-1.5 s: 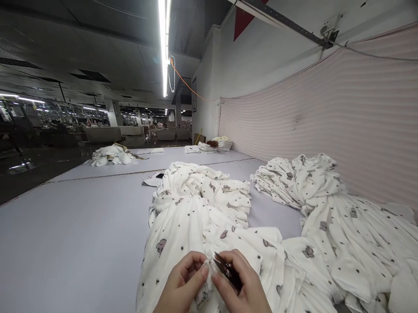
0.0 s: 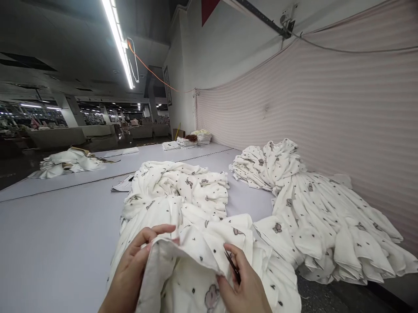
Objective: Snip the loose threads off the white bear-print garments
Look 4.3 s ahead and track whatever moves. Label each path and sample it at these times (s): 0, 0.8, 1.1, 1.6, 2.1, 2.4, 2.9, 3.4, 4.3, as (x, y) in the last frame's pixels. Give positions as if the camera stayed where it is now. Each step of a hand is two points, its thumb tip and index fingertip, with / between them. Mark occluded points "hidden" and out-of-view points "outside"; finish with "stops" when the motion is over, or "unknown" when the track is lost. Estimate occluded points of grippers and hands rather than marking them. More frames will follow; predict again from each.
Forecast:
black thread snips: (233, 267) (219, 272) (214, 270) (219, 277) (226, 264) (246, 263) (247, 275) (182, 308) (152, 248)
white bear-print garment: (186, 280) (190, 291) (192, 293) (190, 293) (197, 293) (177, 299) (167, 299) outside outside
left hand: (161, 239)/(157, 255) (189, 258)/(191, 273) (193, 265)/(195, 269) (192, 259)/(191, 267) (186, 249)/(184, 259) (177, 236)/(173, 240) (174, 235)/(174, 244) (137, 240)/(138, 247) (124, 279)/(131, 280)
right hand: (222, 271)/(222, 251) (204, 261)/(201, 265) (200, 263)/(196, 268) (204, 273)/(200, 268) (215, 260)/(211, 263) (235, 256)/(237, 267) (235, 274)/(231, 269) outside/(159, 310) (129, 250)/(137, 263)

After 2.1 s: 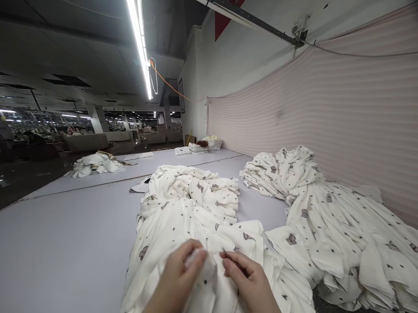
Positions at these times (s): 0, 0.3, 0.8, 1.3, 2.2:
black thread snips: (236, 264) (256, 267) (257, 279) (195, 300) (172, 240)
white bear-print garment: (209, 287) (192, 287) (182, 288) (143, 303) outside
left hand: (199, 244)/(198, 254) (192, 232)/(188, 235) (189, 232)/(188, 240) (159, 232)/(159, 238) (149, 264)/(154, 265)
right hand: (226, 259)/(222, 262) (246, 259)/(247, 271) (245, 276)/(241, 272) (175, 304)/(175, 300) (154, 239)/(159, 251)

